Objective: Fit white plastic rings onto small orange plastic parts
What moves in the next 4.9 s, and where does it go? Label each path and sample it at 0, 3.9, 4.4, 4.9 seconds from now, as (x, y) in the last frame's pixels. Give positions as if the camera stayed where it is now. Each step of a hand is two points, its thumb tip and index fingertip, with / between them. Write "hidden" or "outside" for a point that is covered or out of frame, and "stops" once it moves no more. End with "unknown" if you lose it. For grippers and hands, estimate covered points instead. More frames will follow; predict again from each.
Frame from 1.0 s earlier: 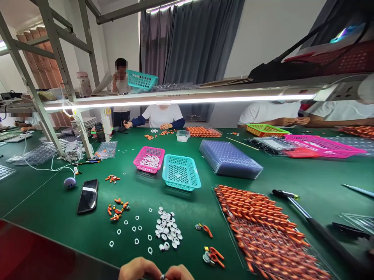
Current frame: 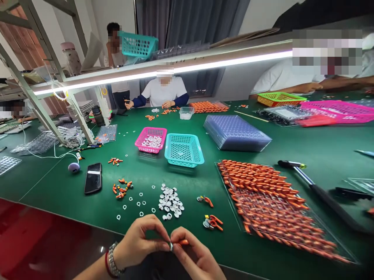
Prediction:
white plastic ring: (171, 246) hidden (167, 224) (174, 235)
left hand: (176, 250)/(171, 247) (166, 227)/(167, 219) (171, 229)/(169, 224) (177, 242)/(174, 235)

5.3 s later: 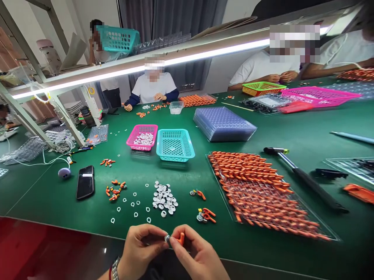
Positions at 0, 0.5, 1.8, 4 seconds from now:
small orange plastic part: (181, 239) (180, 239) hidden (199, 196)
left hand: (170, 246)/(167, 238) (170, 246)/(167, 239) (163, 245)/(159, 241) (165, 232)/(163, 232)

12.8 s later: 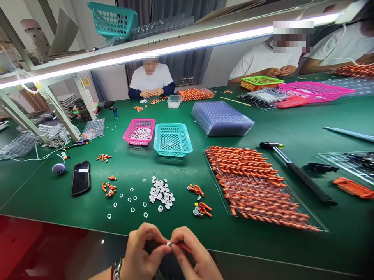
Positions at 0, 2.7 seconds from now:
left hand: (169, 247)/(163, 244) (161, 238)/(162, 238)
right hand: (173, 241)/(172, 253) (174, 244)/(164, 240)

